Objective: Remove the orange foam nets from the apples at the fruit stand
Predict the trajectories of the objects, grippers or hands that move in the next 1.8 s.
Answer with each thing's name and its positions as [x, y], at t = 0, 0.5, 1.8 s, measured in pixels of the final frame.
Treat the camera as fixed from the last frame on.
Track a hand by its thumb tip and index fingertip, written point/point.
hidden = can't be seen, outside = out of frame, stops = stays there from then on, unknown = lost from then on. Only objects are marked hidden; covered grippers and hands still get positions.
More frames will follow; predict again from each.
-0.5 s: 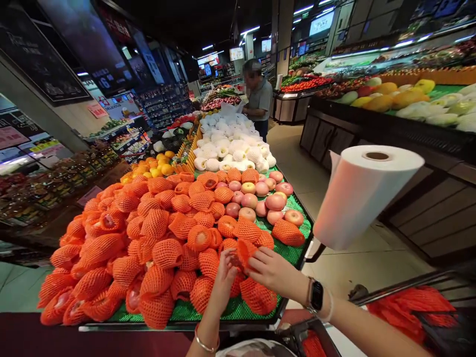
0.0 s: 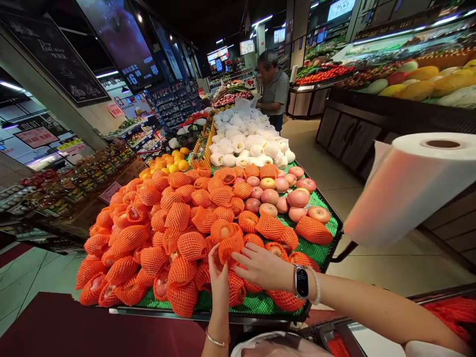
orange foam net: [231, 248] [235, 259] [240, 267]
left hand: [229, 257]/[219, 246] [240, 276]/[232, 267] [238, 274]/[224, 255]
right hand: [240, 271]/[239, 269] [250, 248]/[235, 240] [251, 250]/[241, 250]

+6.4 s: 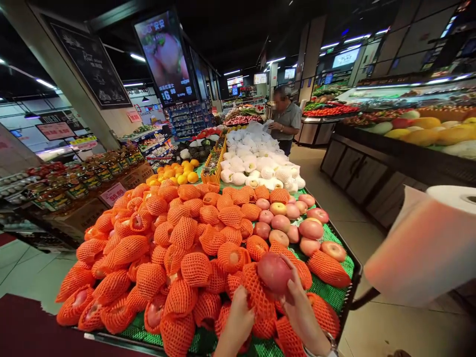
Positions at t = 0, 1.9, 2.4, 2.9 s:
orange foam net: hidden [257, 300] [266, 309] [267, 306]
red apple: [274, 272] [258, 296] [264, 301] hidden
right hand: [289, 274]/[282, 254] [279, 309]/[275, 309] [294, 308]/[289, 305] [297, 308]/[290, 305]

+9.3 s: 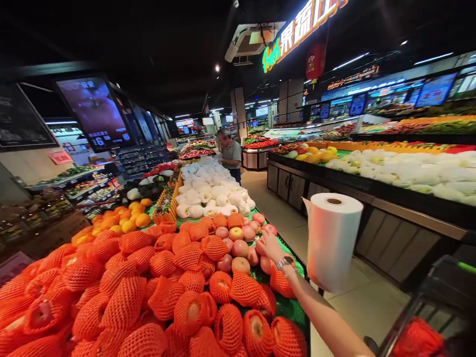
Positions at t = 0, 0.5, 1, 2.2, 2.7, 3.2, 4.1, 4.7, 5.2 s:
orange foam net: hidden hidden outside outside outside outside outside [227, 294] [225, 286]
red apple: [263, 246] [267, 265] [279, 310] outside outside outside [255, 352] [227, 292] [225, 285]

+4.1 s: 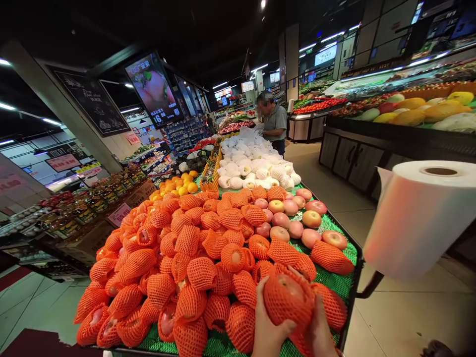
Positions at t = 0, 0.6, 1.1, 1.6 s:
orange foam net: [288, 299] [262, 251] [256, 245] [258, 247]
red apple: [289, 296] [262, 250] [256, 245] [258, 247]
left hand: [292, 320]/[266, 279] [265, 266]/[258, 239] [268, 254]/[253, 232] [296, 284]/[304, 269]

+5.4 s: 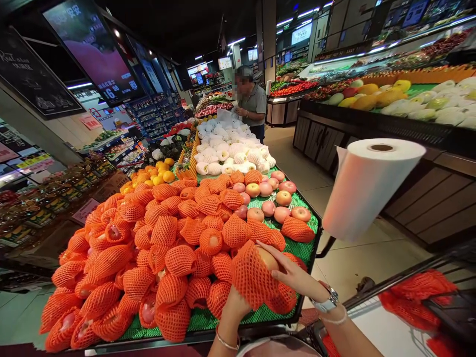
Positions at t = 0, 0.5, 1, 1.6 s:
orange foam net: hidden [251, 269] [258, 267] [279, 254]
red-yellow apple: [264, 261] [258, 260] [260, 266] [279, 255]
right hand: [271, 272]/[258, 243] [263, 266]/[269, 268] [275, 251]/[271, 255] [291, 251]/[295, 237]

